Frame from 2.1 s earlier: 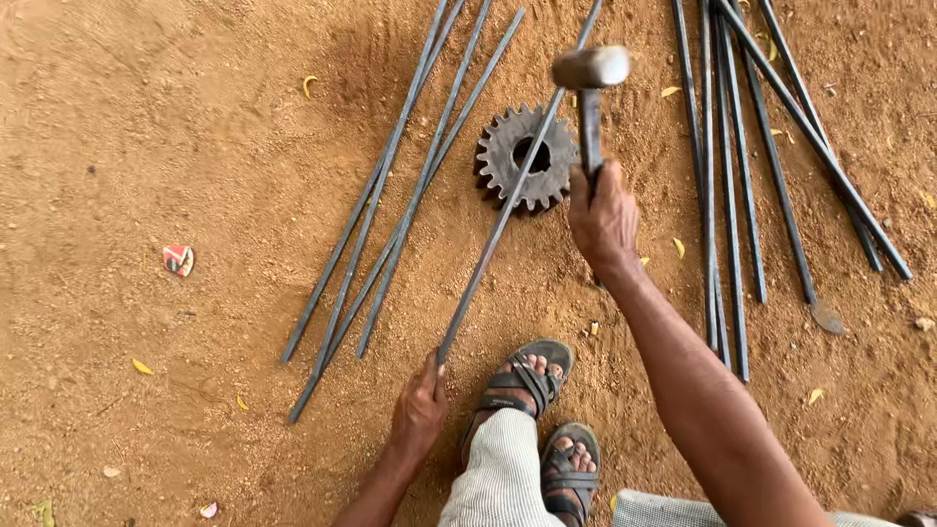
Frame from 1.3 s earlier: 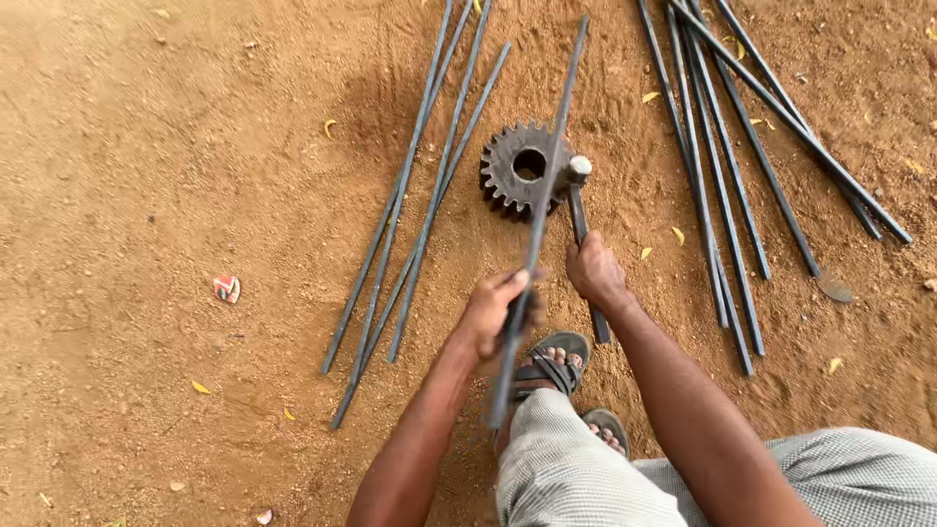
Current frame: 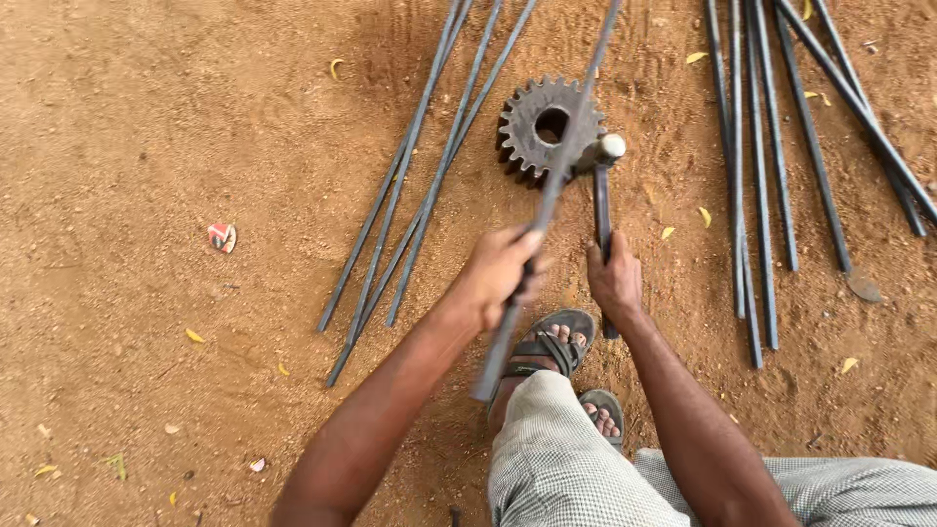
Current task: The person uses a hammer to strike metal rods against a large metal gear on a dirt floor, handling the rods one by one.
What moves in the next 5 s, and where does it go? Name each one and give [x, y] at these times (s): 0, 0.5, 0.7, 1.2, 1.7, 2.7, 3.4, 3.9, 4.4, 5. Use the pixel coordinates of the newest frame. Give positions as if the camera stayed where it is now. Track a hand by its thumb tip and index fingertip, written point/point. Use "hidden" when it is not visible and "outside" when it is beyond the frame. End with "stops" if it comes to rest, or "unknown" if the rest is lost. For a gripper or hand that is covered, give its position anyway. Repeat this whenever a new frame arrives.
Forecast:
square steel rod: [552, 193] [556, 126] [551, 133] [551, 128] [569, 175] [645, 164] [646, 169] [644, 164] [599, 185] [559, 129]
metal-handled hammer: [602, 205] [693, 141] [572, 146] [585, 133] [596, 195] [605, 318] [638, 194] [665, 92] [677, 108] [695, 132]
left hand: [533, 235]/[543, 240] [512, 248]/[505, 233] [509, 249]/[503, 231] [497, 290]/[485, 264] [545, 212]/[574, 204] [607, 110]/[649, 120] [601, 112]/[653, 122] [609, 108]/[666, 113] [576, 168]/[601, 173] [527, 245]/[530, 248]
right hand: [585, 241]/[599, 244] [617, 182]/[625, 181] [578, 185]/[587, 191] [583, 188]/[593, 193] [583, 235]/[597, 233] [574, 245]/[609, 219] [593, 262]/[603, 255] [583, 261]/[594, 266] [582, 260]/[601, 247] [618, 203]/[626, 200]

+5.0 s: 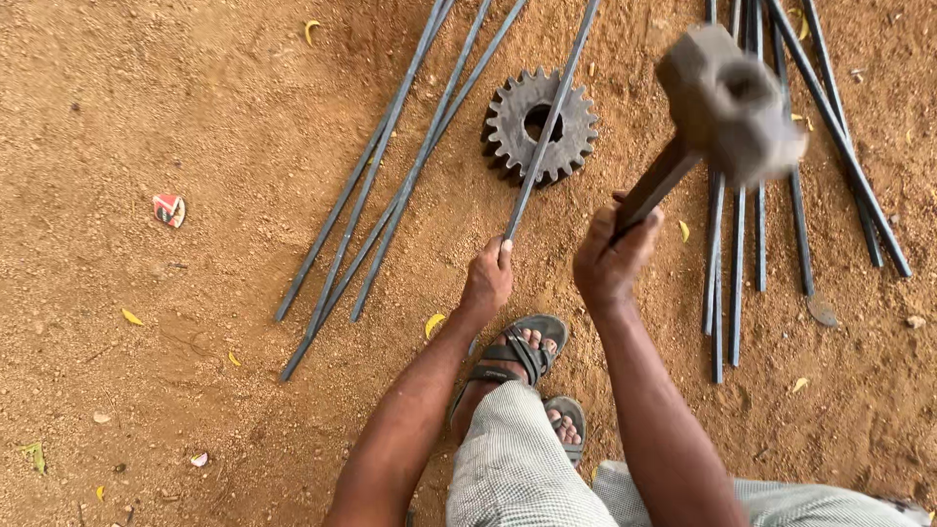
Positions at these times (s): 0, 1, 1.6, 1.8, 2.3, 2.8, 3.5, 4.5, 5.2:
square steel rod: [549, 124] [541, 173] [623, 140] [631, 142] [638, 143] [545, 125] [535, 147] [516, 191] [633, 160]
metal-handled hammer: [688, 146] [585, 188] [583, 243] [583, 248] [587, 257] [585, 194] [630, 98] [589, 182] [587, 124]
left hand: [506, 242]/[508, 245] [510, 238]/[537, 250] [598, 92]/[649, 91] [603, 89]/[654, 88] [607, 81]/[661, 76] [498, 240]/[502, 249] [468, 314]/[464, 295] [434, 381]/[436, 371] [605, 129]/[655, 126]
right hand: [603, 211]/[611, 208] [577, 238]/[587, 237] [571, 241]/[587, 239] [568, 242]/[587, 240] [566, 254]/[587, 242] [574, 242]/[585, 241] [589, 185]/[596, 194] [578, 233]/[584, 243] [570, 236]/[578, 200]

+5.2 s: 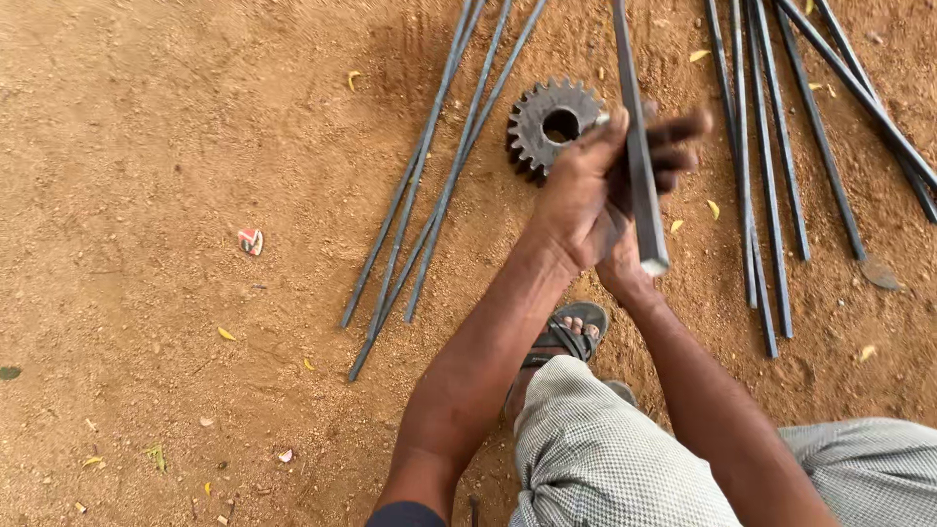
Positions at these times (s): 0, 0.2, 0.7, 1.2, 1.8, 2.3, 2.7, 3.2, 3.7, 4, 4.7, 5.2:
square steel rod: [637, 139] [628, 132] [644, 140] [646, 142] [651, 147] [606, 162] [536, 192] [549, 167] [558, 186] [619, 128] [644, 129] [546, 179]
metal-handled hammer: [602, 123] hidden hidden hidden hidden [614, 133] [602, 174] [598, 140] [614, 175] [607, 126] [609, 162] [610, 182]
left hand: [608, 116]/[652, 106] [604, 104]/[648, 98] [608, 94]/[649, 98] [613, 99]/[647, 103] [613, 98]/[647, 121] [581, 134]/[612, 150] [494, 310]/[491, 290] [493, 341]/[482, 308] [538, 264]/[551, 269] [593, 139]/[625, 147] [611, 103]/[656, 108] [531, 261]/[535, 269]
right hand: [600, 229]/[603, 194] [589, 231]/[605, 195] [590, 231]/[619, 211] [591, 239]/[615, 217] [593, 244]/[603, 219] [594, 230]/[602, 227] [596, 226]/[602, 234] [600, 191]/[609, 197] [607, 226]/[615, 234] [591, 216]/[598, 193] [585, 229]/[627, 212] [599, 229]/[617, 235]

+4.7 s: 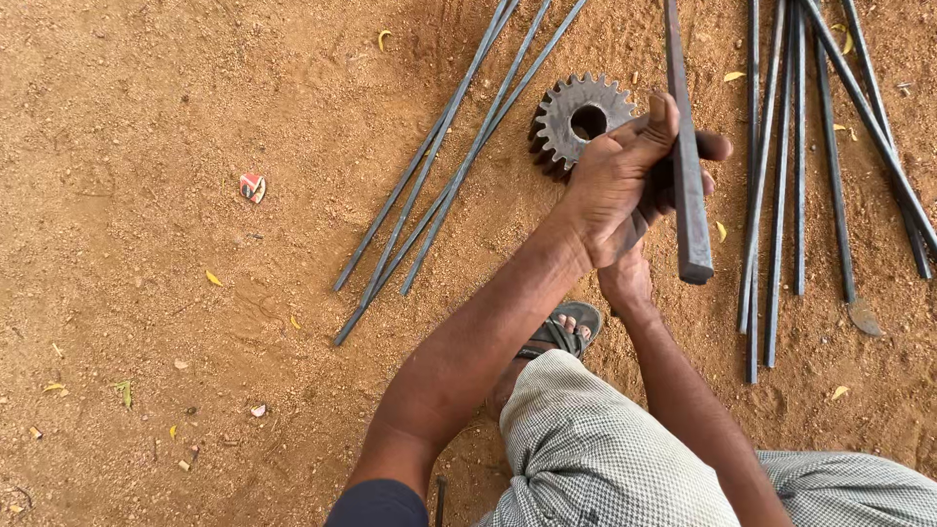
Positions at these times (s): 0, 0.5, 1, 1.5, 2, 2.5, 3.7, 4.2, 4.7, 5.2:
square steel rod: [684, 139] [564, 175] [518, 266] [522, 266] [515, 275] [540, 235] [656, 144] [650, 152] [556, 181] [521, 246]
metal-handled hammer: [628, 169] [624, 190] [626, 167] [618, 155] [612, 158] [621, 182] hidden hidden [622, 186] [664, 119]
left hand: [657, 106]/[699, 120] [534, 256]/[536, 264] [435, 421]/[435, 442] [445, 415]/[434, 458] [436, 422]/[439, 456] [501, 314]/[503, 333] [639, 106]/[681, 112] [629, 112]/[675, 115] [478, 310]/[480, 326] [429, 413]/[430, 432]
right hand: [593, 232]/[636, 222] [606, 235]/[621, 243] [608, 219]/[613, 233] [610, 199]/[618, 208] [611, 201]/[617, 211] [615, 229]/[620, 237] [606, 220]/[622, 231] [601, 211]/[625, 197] [611, 231]/[620, 238] [622, 197]/[631, 208]

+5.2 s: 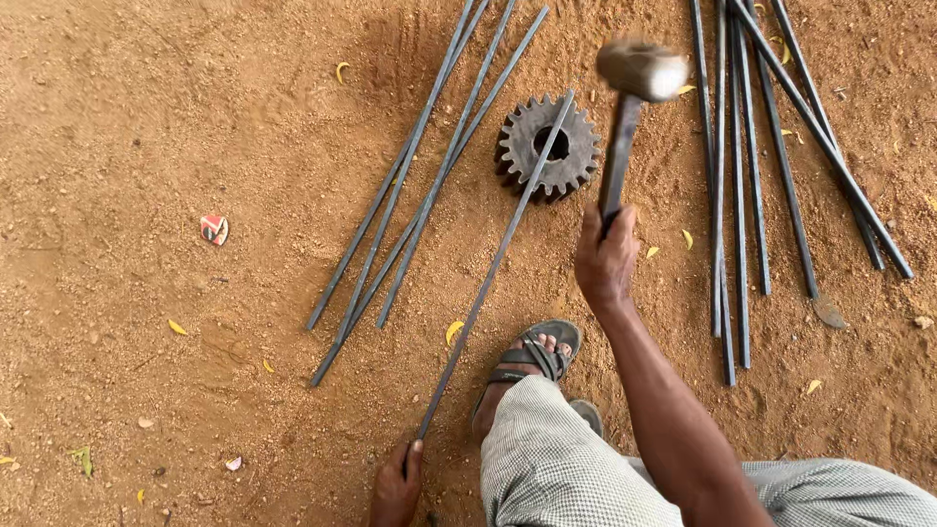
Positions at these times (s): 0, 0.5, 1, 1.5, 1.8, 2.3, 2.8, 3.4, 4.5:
square steel rod: [496, 263] [489, 277] [491, 264] [571, 212] [630, 193] [638, 199] [646, 201] [644, 203] [521, 230]
metal-handled hammer: [622, 135] [613, 123] [589, 196] [594, 201] [591, 156] [592, 153] [596, 152] [599, 150] [635, 141]
left hand: [416, 443]/[419, 462] [415, 450]/[409, 441] [423, 429]/[425, 443] [545, 234]/[578, 237] [609, 160]/[649, 160] [609, 145]/[650, 159] [612, 143]/[646, 181] [608, 147]/[656, 185] [469, 341]/[472, 376]
right hand: [590, 212]/[599, 222] [589, 196]/[596, 203] [584, 241]/[593, 252] [583, 245]/[585, 251] [574, 226]/[577, 207] [560, 232]/[579, 215] [560, 246]/[595, 222] [557, 246]/[593, 225] [595, 213]/[603, 227]

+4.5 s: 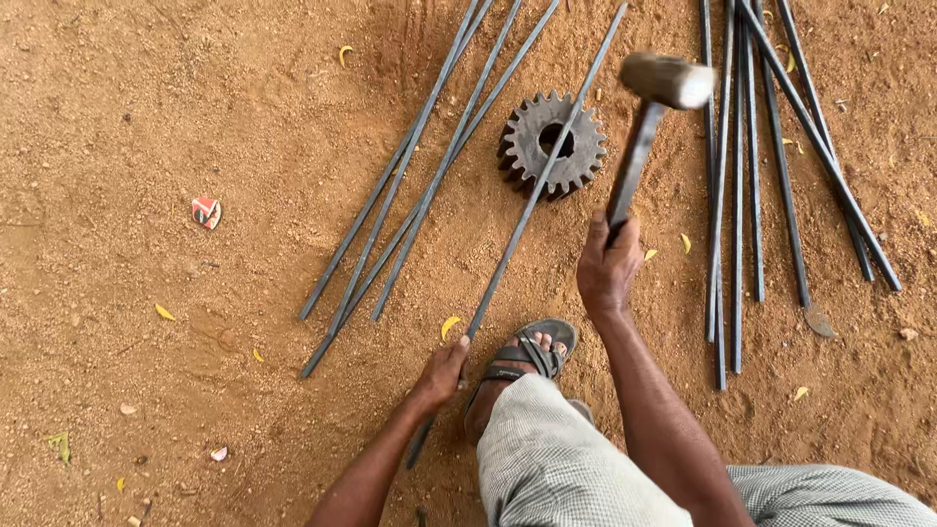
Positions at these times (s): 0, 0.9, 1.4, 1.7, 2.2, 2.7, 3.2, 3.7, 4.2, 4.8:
square steel rod: [520, 227] [524, 59] [381, 33] [478, 185] [477, 238] [488, 232] [477, 281] [472, 280] [493, 257] [611, 177]
metal-handled hammer: [641, 142] [584, 198] [580, 197] [583, 199] [580, 207] [586, 195] [662, 101] [597, 112] [588, 200] [611, 153]
left hand: [463, 336]/[465, 371] [457, 273]/[457, 293] outside [466, 155]/[486, 147] [484, 254]/[478, 271] [409, 366]/[402, 373] [410, 400]/[405, 413] [408, 406]/[404, 424] [447, 334]/[450, 366] [589, 175]/[617, 182]
right hand: [597, 213]/[604, 227] [576, 242]/[582, 253] [565, 237]/[575, 248] [570, 245]/[580, 258] [572, 252]/[573, 264] [575, 244]/[577, 257] [611, 171]/[611, 181] [584, 179]/[588, 193] [580, 247]/[588, 257] [584, 249]/[593, 244]

